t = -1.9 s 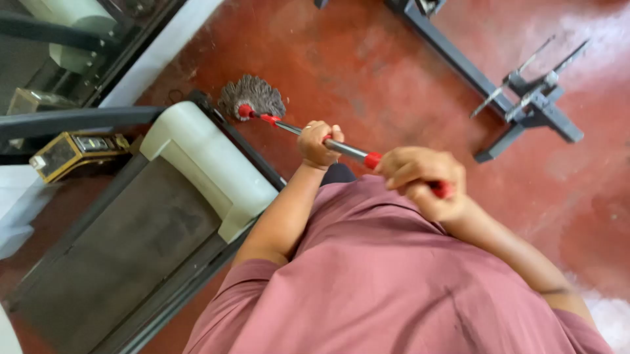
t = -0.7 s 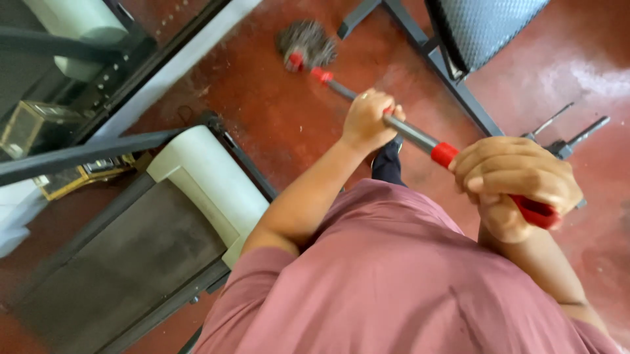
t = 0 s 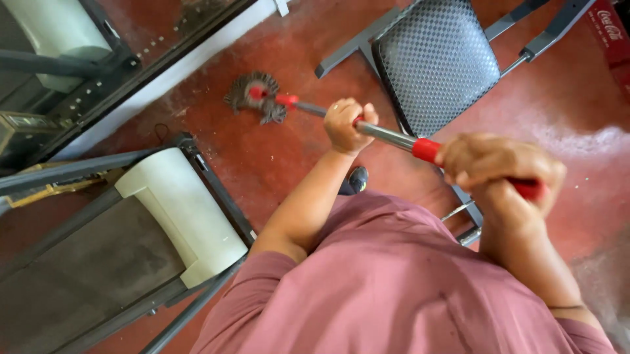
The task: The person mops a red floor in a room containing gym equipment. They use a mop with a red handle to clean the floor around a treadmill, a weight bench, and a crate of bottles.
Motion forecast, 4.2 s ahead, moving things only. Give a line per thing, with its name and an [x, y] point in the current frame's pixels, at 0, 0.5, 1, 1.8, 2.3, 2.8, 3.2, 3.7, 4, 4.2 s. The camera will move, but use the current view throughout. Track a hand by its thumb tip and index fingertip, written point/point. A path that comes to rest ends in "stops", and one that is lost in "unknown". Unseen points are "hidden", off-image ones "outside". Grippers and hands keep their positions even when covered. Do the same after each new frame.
string mop with red and steel handle: [335, 116] [392, 42] [358, 31] [204, 61] [207, 46] outside outside outside outside outside
left hand: [367, 104]/[359, 123] [393, 74]/[397, 66] [391, 69]/[370, 67] [265, 84]/[253, 93] [267, 71]/[257, 84] [312, 15]/[299, 30] outside outside outside outside
right hand: [472, 183]/[467, 187] [386, 150]/[372, 146] [344, 143]/[337, 142] [131, 160]/[133, 163] [139, 142]/[143, 146] [266, 16]/[244, 5] outside outside outside outside

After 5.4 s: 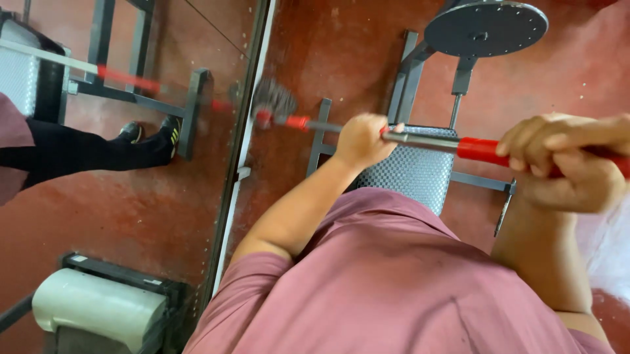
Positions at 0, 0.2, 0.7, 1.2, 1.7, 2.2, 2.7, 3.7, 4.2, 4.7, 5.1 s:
string mop with red and steel handle: [359, 132] [347, 147] [381, 117] [404, 110] [364, 160] [307, 200] [224, 316] [286, 287] [300, 274] [307, 193] [268, 245]
left hand: [399, 126]/[379, 140] [375, 133]/[363, 147] [412, 100]/[401, 119] [432, 108]/[410, 111] [373, 140]/[359, 140] [333, 174]/[316, 173] [276, 272]/[263, 271] [322, 263]/[319, 266] [336, 255]/[337, 253] [315, 226]/[316, 197] [297, 240]/[291, 210]
right hand: [554, 142]/[558, 145] [524, 134]/[516, 133] [557, 228]/[548, 217] [457, 220]/[443, 215] [351, 287]/[353, 285] [246, 323]/[249, 317] outside outside outside [298, 245]/[294, 236] [275, 291]/[256, 282]

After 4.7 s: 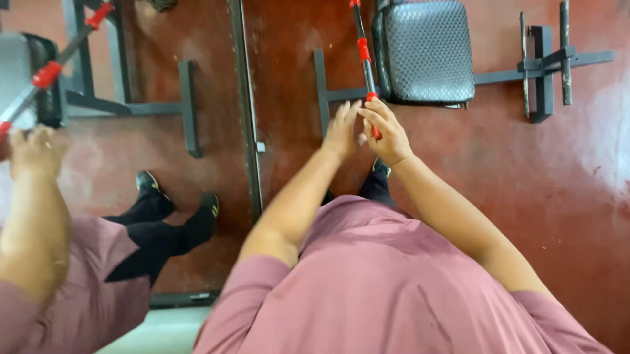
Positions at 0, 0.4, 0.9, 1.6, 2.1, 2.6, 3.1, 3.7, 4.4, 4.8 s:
string mop with red and steel handle: [363, 49] [361, 54] [372, 6] [355, 29] [355, 99] [337, 112] [346, 120] [437, 200] [477, 249] [488, 250]
left hand: [363, 137]/[357, 101] [355, 143]/[339, 114] [373, 110]/[361, 70] [356, 110]/[343, 81] [383, 147]/[379, 137] [372, 142]/[357, 149] [363, 136]/[357, 144] [453, 206]/[445, 217] [497, 242]/[483, 260] [508, 246]/[492, 261]
right hand: [368, 119]/[361, 111] [379, 122]/[358, 113] [381, 61]/[371, 66] [336, 111]/[331, 100] [367, 183]/[352, 182] [344, 198]/[335, 192] [363, 203]/[360, 199] [489, 277]/[474, 280] [555, 347]/[537, 344] [568, 338]/[551, 337]

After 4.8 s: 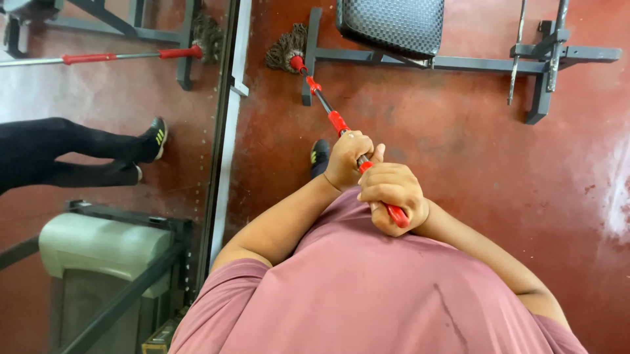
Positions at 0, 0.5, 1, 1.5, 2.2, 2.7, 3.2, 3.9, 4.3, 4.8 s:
string mop with red and steel handle: [338, 122] [355, 102] [385, 41] outside outside outside outside [470, 72] [518, 181] [505, 229]
left hand: [381, 148]/[363, 161] [405, 181]/[405, 150] [442, 114]/[437, 95] [459, 22]/[444, 15] outside outside outside [475, 76]/[468, 86] [519, 152]/[512, 164] [532, 184]/[489, 188]
right hand: [372, 199]/[362, 202] [400, 181]/[386, 181] [472, 88]/[454, 84] outside outside outside outside [608, 108]/[600, 106] outside outside

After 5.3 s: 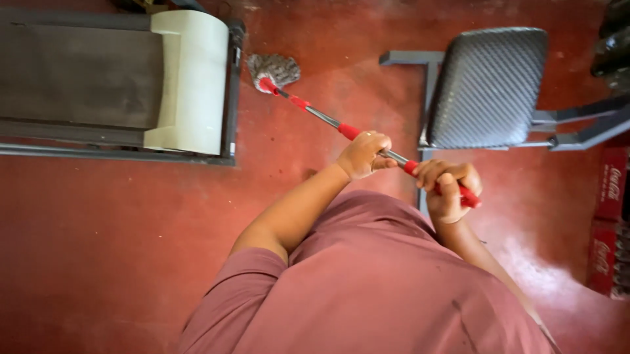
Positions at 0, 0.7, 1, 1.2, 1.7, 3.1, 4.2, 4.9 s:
string mop with red and steel handle: [349, 132] [505, 187] [459, 178] [423, 177] [288, 201] [389, 312] [369, 204] [340, 242]
left hand: [398, 168]/[384, 153] [534, 247]/[513, 217] [462, 231]/[459, 204] [428, 233]/[428, 201] [324, 275]/[326, 235] [395, 305]/[392, 295] [352, 205]/[365, 197] [332, 247]/[345, 220]
right hand: [446, 174]/[442, 186] [579, 304]/[611, 327] [481, 269]/[494, 284] [432, 259]/[441, 275] [288, 344]/[296, 348] outside [329, 285]/[333, 282] [284, 328]/[284, 327]

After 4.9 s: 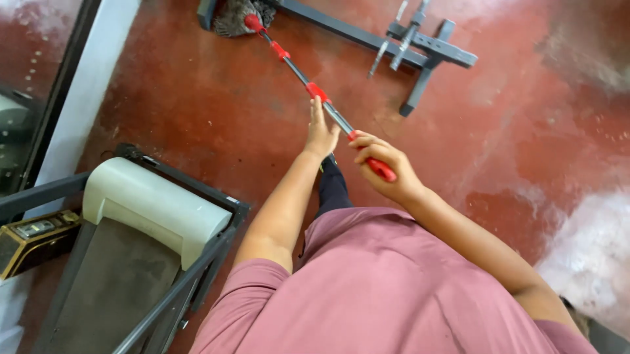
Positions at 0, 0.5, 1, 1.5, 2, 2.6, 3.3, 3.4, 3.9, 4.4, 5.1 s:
string mop with red and steel handle: [317, 93] [454, 207] [477, 190] [467, 169] [356, 95] [427, 199] [373, 188] [349, 162] [343, 186] [338, 166] [367, 242]
left hand: [338, 121]/[316, 96] [454, 238]/[449, 190] [479, 221]/[480, 192] [499, 203]/[473, 187] [358, 128]/[351, 94] [425, 222]/[429, 187] [374, 215]/[372, 200] [351, 191]/[353, 176] [339, 223]/[353, 192] [334, 190]/[350, 168] [373, 244]/[377, 211]
right hand: [359, 165]/[355, 163] [498, 322]/[502, 327] [595, 334]/[579, 317] outside/[616, 301] [406, 151]/[402, 140] [505, 312]/[501, 302] [407, 305]/[405, 309] [371, 264]/[370, 255] [359, 306]/[356, 302] [342, 256]/[338, 248] outside

